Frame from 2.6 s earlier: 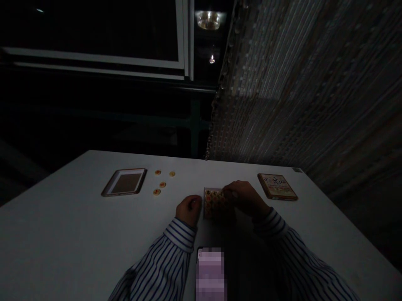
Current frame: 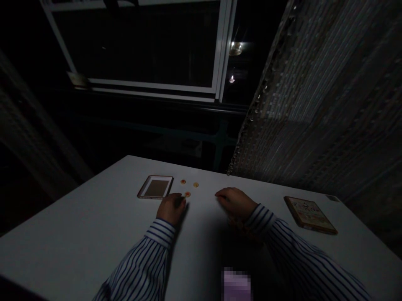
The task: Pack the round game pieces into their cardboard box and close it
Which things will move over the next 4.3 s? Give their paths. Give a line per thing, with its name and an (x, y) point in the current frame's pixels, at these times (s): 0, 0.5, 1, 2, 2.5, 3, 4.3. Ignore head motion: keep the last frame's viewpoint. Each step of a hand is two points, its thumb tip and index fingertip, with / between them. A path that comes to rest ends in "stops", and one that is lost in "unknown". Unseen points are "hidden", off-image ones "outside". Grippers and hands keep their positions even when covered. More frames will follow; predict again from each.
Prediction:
round wooden game piece: (187, 194) (188, 194) (188, 194) (198, 191) (214, 201) (229, 210) (234, 217)
left hand: (185, 200)/(182, 195) (188, 196)/(186, 193) (189, 195)/(187, 193) (201, 194)/(200, 188) (217, 206)/(216, 198) (232, 215)/(231, 207) (236, 222)/(235, 214)
right hand: (219, 198)/(214, 197) (201, 193)/(197, 194) (201, 194)/(198, 195) (217, 194)/(211, 191) (234, 204)/(228, 198) (244, 212)/(236, 208) (239, 217)/(235, 215)

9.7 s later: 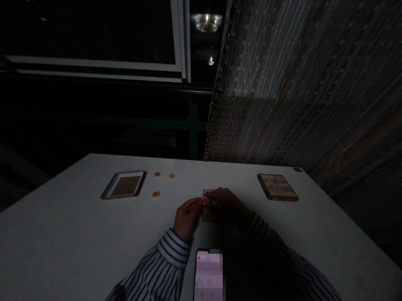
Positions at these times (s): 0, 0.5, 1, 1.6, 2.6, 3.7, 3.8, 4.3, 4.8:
round wooden game piece: (205, 201) (208, 195) (210, 190) (210, 190) (210, 192) stops
right hand: (206, 203)/(207, 205) (210, 198)/(207, 193) (213, 194)/(210, 189) (211, 193)/(209, 189) (210, 194)/(210, 193) stops

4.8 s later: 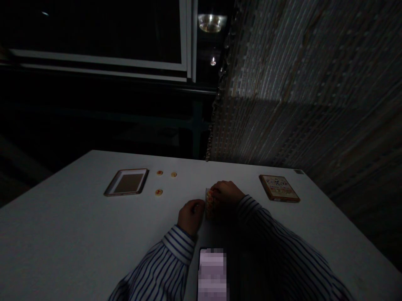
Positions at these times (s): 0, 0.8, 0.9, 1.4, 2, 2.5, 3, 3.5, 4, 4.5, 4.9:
left hand: (203, 203)/(204, 202) (203, 204)/(203, 202) (202, 204)/(203, 202) (203, 204)/(203, 203) (200, 205)/(200, 204) (178, 197)/(177, 195) (157, 189)/(155, 187) (155, 193)/(152, 189) (159, 195)/(157, 188) stops
right hand: (212, 193)/(211, 192) (222, 189)/(219, 187) (224, 190)/(221, 188) (229, 193)/(224, 190) (226, 191)/(221, 188) (215, 185)/(210, 182) (199, 180)/(194, 180) (178, 182)/(176, 183) (169, 187)/(168, 188) (168, 190)/(166, 189) (169, 189)/(169, 191)

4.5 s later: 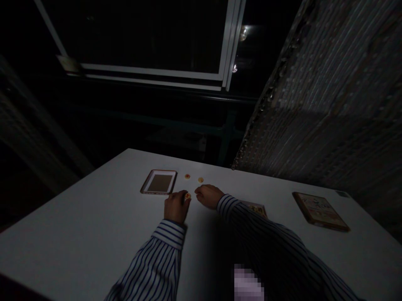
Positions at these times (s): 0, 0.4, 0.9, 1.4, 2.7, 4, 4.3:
round wooden game piece: (188, 196) (188, 197) (191, 195) (203, 198) (246, 208) (250, 213) (250, 213)
left hand: (188, 198)/(187, 191) (189, 197)/(188, 192) (193, 197)/(190, 190) (205, 201)/(203, 193) (246, 213)/(244, 203) (250, 220)/(248, 208) (243, 214)/(243, 208)
right hand: (198, 196)/(195, 194) (200, 195)/(199, 197) (208, 193)/(203, 189) (220, 195)/(215, 189) (260, 208)/(253, 203) (257, 215)/(249, 210) (257, 214)/(249, 210)

